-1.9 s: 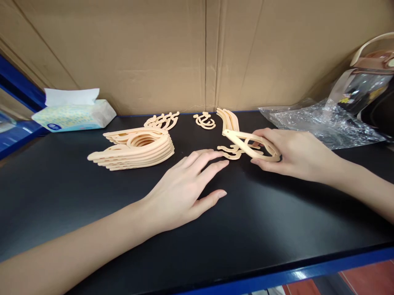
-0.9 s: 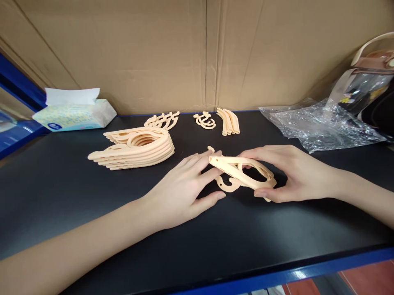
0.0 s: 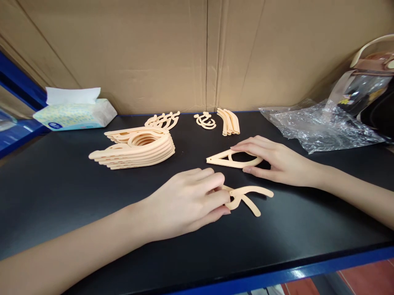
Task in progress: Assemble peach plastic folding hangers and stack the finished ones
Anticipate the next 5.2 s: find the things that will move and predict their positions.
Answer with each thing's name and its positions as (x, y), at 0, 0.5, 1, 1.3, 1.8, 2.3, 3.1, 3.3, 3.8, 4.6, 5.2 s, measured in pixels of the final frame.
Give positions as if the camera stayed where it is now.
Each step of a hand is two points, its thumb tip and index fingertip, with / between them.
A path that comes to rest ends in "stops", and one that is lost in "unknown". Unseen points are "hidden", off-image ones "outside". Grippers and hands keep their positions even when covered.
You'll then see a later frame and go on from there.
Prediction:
peach plastic hanger hook: (239, 194) (238, 196) (232, 187) (221, 193) (225, 195) (223, 175) (222, 190) (223, 192) (224, 197) stops
peach plastic hanger hook: (237, 193) (237, 196) (218, 188) (224, 190) stops
left hand: (229, 207)/(223, 205) (230, 211)/(223, 208) (224, 193)/(224, 196) (220, 182)/(219, 188) (227, 187)/(221, 196) (224, 182)/(224, 181) (229, 199)/(235, 176) (232, 203)/(236, 176) (235, 212)/(238, 187) (232, 208)/(237, 185) (227, 204)/(233, 191)
right hand: (245, 170)/(231, 153) (248, 180)/(234, 165) (247, 189)/(237, 184) (246, 192)/(241, 186) (247, 183)/(246, 185) (246, 176)/(246, 178) (246, 181)/(245, 184) (246, 183)/(246, 186) (246, 185)/(247, 188) (247, 186)/(248, 188) (247, 182)/(246, 186)

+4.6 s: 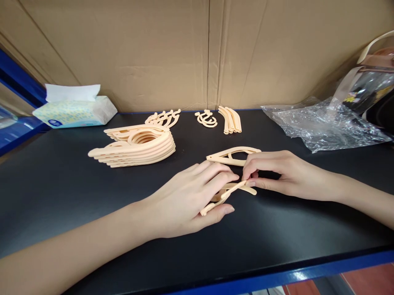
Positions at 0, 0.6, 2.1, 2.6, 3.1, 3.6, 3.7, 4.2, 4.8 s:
left hand: (233, 207)/(238, 184) (228, 203)/(234, 190) (223, 195)/(241, 180) (222, 196)/(240, 182) (219, 196)/(237, 187) (218, 196)/(237, 190) (218, 197)/(237, 190) (218, 196)/(236, 191) (218, 194)/(231, 191)
right hand: (249, 185)/(250, 187) (249, 181)/(248, 185) (249, 182)/(237, 179) (249, 182)/(236, 179) (248, 184)/(238, 182) (250, 191)/(237, 182) (250, 191)/(237, 182) (249, 188)/(239, 185) (249, 199)/(231, 193)

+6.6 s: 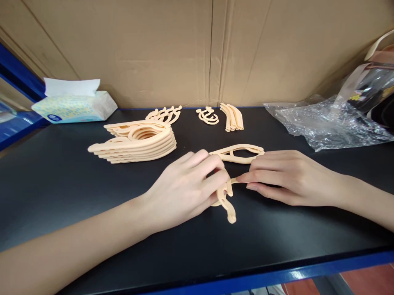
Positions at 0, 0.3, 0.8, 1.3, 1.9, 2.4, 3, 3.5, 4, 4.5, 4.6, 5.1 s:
peach plastic hanger hook: (225, 197) (232, 191) (236, 196) (232, 183) (233, 191) (233, 193) (233, 194) (211, 173) (200, 169) (199, 170) (199, 170) (200, 165)
left hand: (223, 184)/(223, 185) (229, 188)/(221, 186) (227, 187)/(228, 187) (222, 176)/(222, 181) (233, 192)/(230, 183) (231, 196)/(228, 189) (229, 195)/(221, 194) (216, 171)/(195, 172) (204, 168)/(193, 172) (207, 169)/(196, 170) (205, 169)/(194, 171) (206, 166)/(192, 175)
right hand: (251, 186)/(237, 181) (251, 185)/(240, 181) (252, 185)/(241, 179) (250, 186)/(240, 180) (248, 190)/(252, 195) (248, 198)/(252, 199) (245, 194)/(249, 197) (243, 149)/(241, 136) (231, 159)/(224, 147) (234, 162)/(226, 152) (234, 162)/(223, 153) (234, 159)/(226, 157)

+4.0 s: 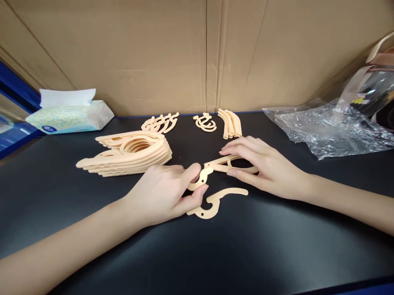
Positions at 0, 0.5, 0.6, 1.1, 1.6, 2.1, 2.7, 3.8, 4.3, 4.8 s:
peach folding hanger body: (233, 165) (238, 168) (238, 169) (238, 173) (240, 169) (241, 166) (240, 165) (240, 165) (239, 166) (241, 170)
peach plastic hanger hook: (196, 184) (195, 184) (195, 184) (196, 179) (198, 180) (203, 173) (204, 176) (201, 174) (199, 186) (195, 181)
left hand: (200, 183)/(188, 187) (203, 183)/(191, 185) (201, 183)/(189, 186) (202, 181)/(187, 190) (203, 182)/(201, 179) (206, 176)/(201, 176) (203, 177)/(203, 174) (208, 179)/(190, 188) (218, 191)/(195, 192) (219, 189)/(191, 189)
right hand: (229, 172)/(222, 158) (232, 174)/(224, 163) (233, 174)/(221, 164) (232, 172)/(223, 169) (233, 170)/(226, 159) (232, 169)/(225, 150) (230, 169)/(223, 148) (229, 169)/(223, 150) (226, 171)/(220, 148) (226, 178)/(220, 150)

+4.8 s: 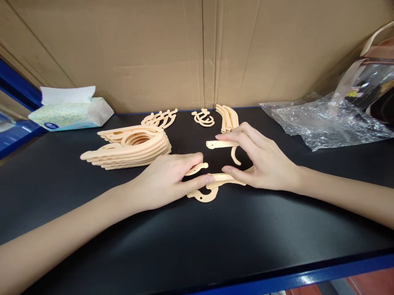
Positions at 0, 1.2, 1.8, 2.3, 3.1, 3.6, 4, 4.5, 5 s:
peach folding hanger body: (236, 161) (235, 164) (238, 166) (238, 166) (236, 169) (238, 167) (238, 161) (242, 163) (243, 166)
peach plastic hanger hook: (193, 170) (200, 179) (206, 183) (209, 184) hidden hidden (198, 141) (210, 151) (213, 156)
left hand: (216, 177)/(189, 178) (211, 180)/(194, 187) (212, 186)/(196, 189) (213, 190)/(197, 191) (216, 189)/(195, 191) (206, 181)/(202, 183) (198, 170)/(211, 169) (199, 177)/(210, 179) (216, 189)/(209, 185)
right hand: (222, 168)/(216, 141) (224, 167)/(216, 145) (227, 158)/(220, 146) (225, 159)/(221, 146) (223, 165)/(216, 154) (224, 164)/(218, 154) (226, 156)/(222, 144) (226, 148)/(229, 138) (228, 148)/(228, 129)

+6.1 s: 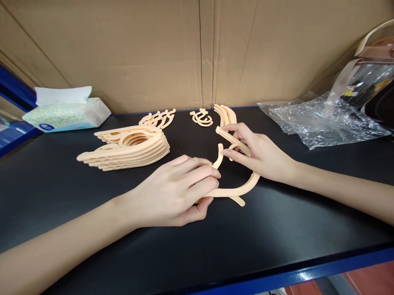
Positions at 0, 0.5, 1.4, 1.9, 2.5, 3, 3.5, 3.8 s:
peach folding hanger body: (240, 168) (240, 168) (238, 169) (238, 169) (232, 170) (226, 172) (219, 174) (215, 176)
peach plastic hanger hook: (217, 164) (220, 166) (219, 165) (220, 165) (197, 162) (179, 159) (210, 161) (212, 162)
left hand: (208, 188)/(215, 188) (205, 190)/(218, 189) (208, 183)/(214, 180) (212, 188)/(219, 174) (195, 175)/(216, 177) (196, 174)/(204, 180) (200, 174)/(205, 177) (209, 181)/(205, 177)
right hand: (222, 152)/(221, 133) (224, 152)/(217, 140) (223, 158)/(216, 148) (223, 158)/(215, 148) (223, 158)/(219, 152) (226, 152)/(230, 155) (223, 160)/(226, 161) (222, 173)/(225, 167)

